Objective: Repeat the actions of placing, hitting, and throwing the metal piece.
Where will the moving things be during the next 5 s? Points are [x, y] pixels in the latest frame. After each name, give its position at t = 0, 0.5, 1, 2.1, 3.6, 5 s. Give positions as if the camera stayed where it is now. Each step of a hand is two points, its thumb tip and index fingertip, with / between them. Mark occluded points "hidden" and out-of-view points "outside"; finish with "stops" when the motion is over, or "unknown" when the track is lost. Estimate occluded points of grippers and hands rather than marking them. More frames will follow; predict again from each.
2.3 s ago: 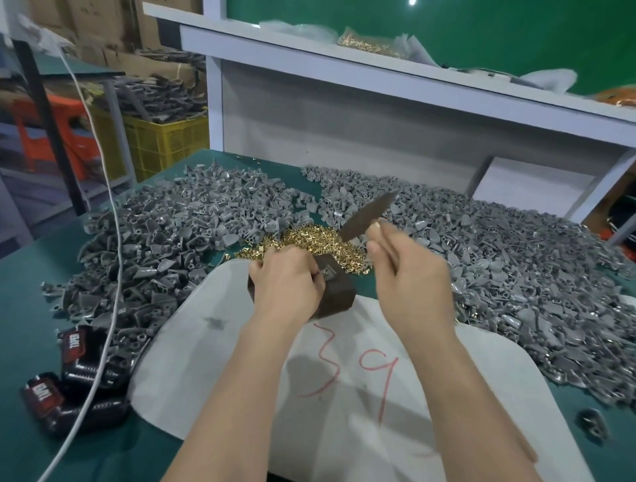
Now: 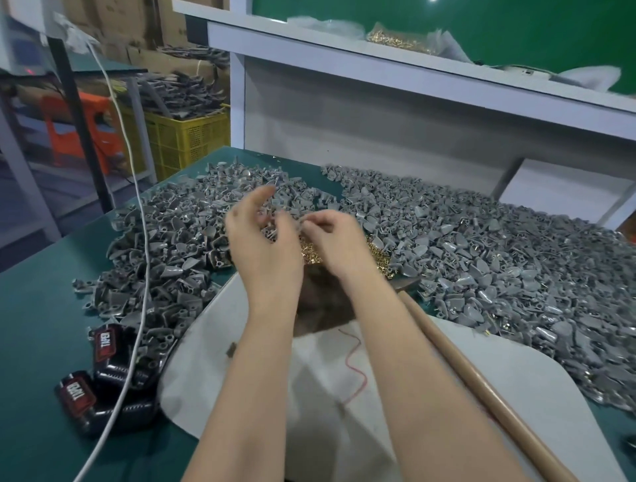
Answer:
small gray metal piece: [299, 226] [355, 247] [350, 246] [337, 242] [348, 275] [345, 276]
left hand: [279, 209]/[277, 185] [362, 253]/[358, 238] [340, 242]/[354, 238] [330, 238]/[333, 239] [333, 264]/[339, 266] [336, 266]/[340, 270]
right hand: [299, 224]/[288, 225] [360, 240]/[358, 240] [355, 244]/[349, 238] [362, 266]/[357, 268] [361, 258]/[357, 255] [351, 266]/[351, 271]

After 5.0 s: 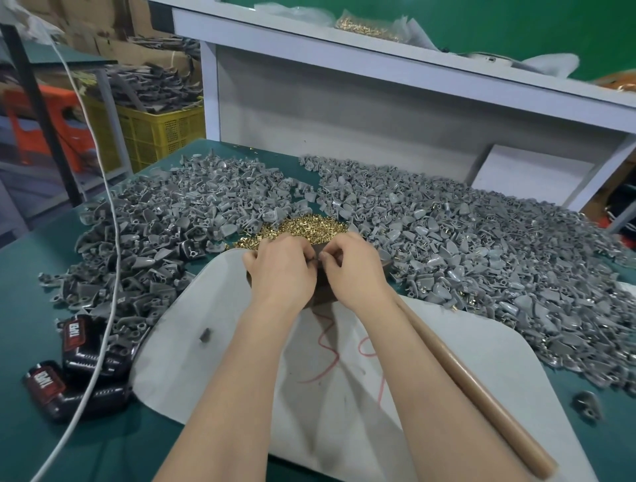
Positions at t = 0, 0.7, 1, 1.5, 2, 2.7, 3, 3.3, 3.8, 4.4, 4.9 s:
wooden-handled hammer: [452, 366] [366, 273] [385, 270] [350, 249] [369, 208] [384, 234] [372, 266] [446, 364] stops
small gray metal piece: [318, 260] [323, 261] [324, 260] [322, 262] [323, 259] [322, 259] [323, 259] [322, 242] hidden hidden hidden
small gray metal piece: hidden hidden hidden hidden hidden hidden hidden hidden hidden [263, 205] [305, 234]
left hand: [309, 250]/[314, 255] [309, 252]/[315, 257] [310, 251]/[316, 257] [307, 252]/[314, 258] [306, 251]/[312, 256] [307, 250]/[312, 252] [305, 247]/[313, 251] [317, 234]/[321, 232] [209, 207]/[198, 185] [252, 197]/[245, 178] [292, 232]/[300, 222]
right hand: [324, 250]/[324, 256] [360, 256]/[367, 253] [384, 280]/[394, 281] [344, 253]/[340, 226] [365, 225]/[364, 199] [378, 235]/[386, 243] [371, 269]/[381, 284] [324, 240]/[320, 234] [224, 237]/[219, 242] [265, 200]/[263, 196] [349, 238]/[343, 235]

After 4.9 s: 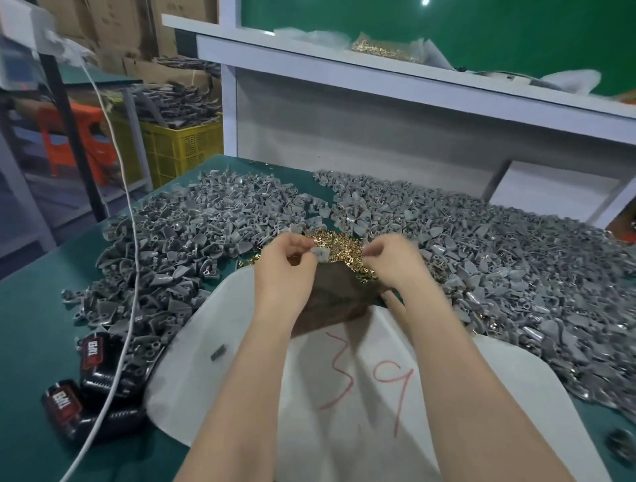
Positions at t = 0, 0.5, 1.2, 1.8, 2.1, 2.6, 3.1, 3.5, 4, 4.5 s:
wooden-handled hammer: [396, 306] [396, 306] [396, 306] [396, 306] [396, 306] [396, 306] [396, 306] [396, 306] [395, 301] [378, 236]
small gray metal piece: [320, 254] [327, 280] [333, 279] [335, 277] [331, 275] [331, 279] [330, 279] [329, 277] [337, 279] [335, 278]
left hand: [307, 252]/[316, 242] [316, 268]/[320, 255] [319, 269]/[323, 270] [321, 270]/[326, 271] [324, 268]/[327, 270] [322, 267]/[327, 272] [322, 268]/[327, 273] stops
right hand: [364, 257]/[358, 254] [361, 269]/[362, 276] [352, 252]/[352, 243] [342, 266]/[343, 261] [332, 269]/[329, 269] [335, 269]/[335, 274] [338, 267]/[336, 273] [337, 268]/[335, 274] [391, 310]/[401, 316] [373, 250]/[373, 227]

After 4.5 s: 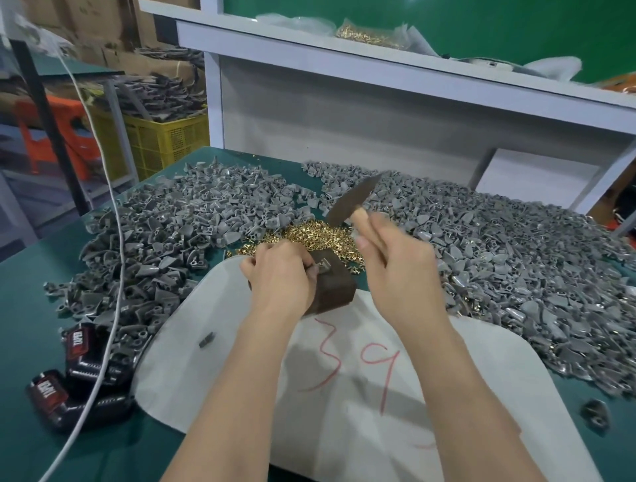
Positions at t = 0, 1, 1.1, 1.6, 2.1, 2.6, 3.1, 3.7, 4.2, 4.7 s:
wooden-handled hammer: [363, 221] [348, 250] [356, 239] [367, 270] [382, 294] stops
small gray metal piece: hidden hidden hidden hidden hidden hidden [316, 229] [306, 238] [314, 261] [320, 265]
left hand: [310, 257]/[313, 265] [307, 256]/[310, 262] [308, 257]/[310, 261] [307, 251]/[313, 254] [251, 221]/[244, 205] [240, 225]/[231, 207] [317, 224]/[320, 220] [299, 235]/[298, 235] [297, 253]/[305, 253] [307, 255]/[311, 256]
right hand: [358, 235]/[358, 213] [346, 262]/[342, 251] [356, 247]/[354, 248] [367, 265]/[371, 258] [336, 212]/[352, 178] [260, 223]/[265, 225] [330, 229]/[313, 225] [344, 254]/[340, 251] [349, 257]/[346, 256] [343, 240]/[335, 237]

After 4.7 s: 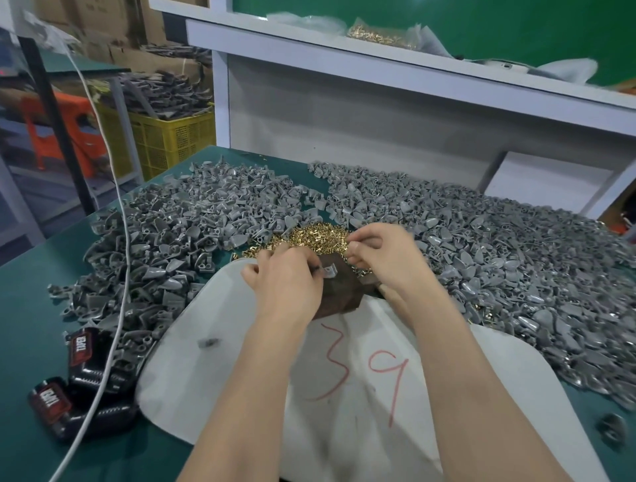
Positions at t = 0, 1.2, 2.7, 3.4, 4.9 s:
wooden-handled hammer: [393, 301] [393, 301] [372, 241] [368, 228] [373, 284]
left hand: [316, 260]/[320, 261] [315, 261]/[320, 263] [315, 260]/[316, 268] [317, 260]/[320, 267] [222, 203]/[210, 182]
right hand: [353, 245]/[345, 241] [329, 262]/[329, 269] [368, 240]/[366, 228] [365, 233]/[364, 223] unknown

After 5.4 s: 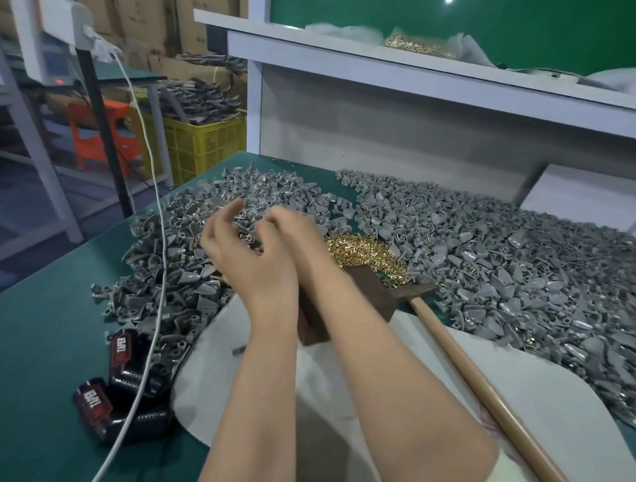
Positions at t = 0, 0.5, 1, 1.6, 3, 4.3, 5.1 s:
small gray metal piece: hidden [328, 237] [322, 234] [354, 266] [356, 278] stops
left hand: [259, 220]/[248, 198] [329, 237]/[330, 228] [317, 237]/[317, 228] [343, 259]/[349, 255] [344, 268]/[352, 272] [350, 272]/[353, 275] [348, 271]/[348, 278]
right hand: [259, 225]/[255, 231] [352, 242]/[352, 245] [329, 253]/[333, 251] [370, 247]/[368, 239] [359, 274]/[354, 272] [366, 274]/[366, 280] [363, 274]/[363, 274]

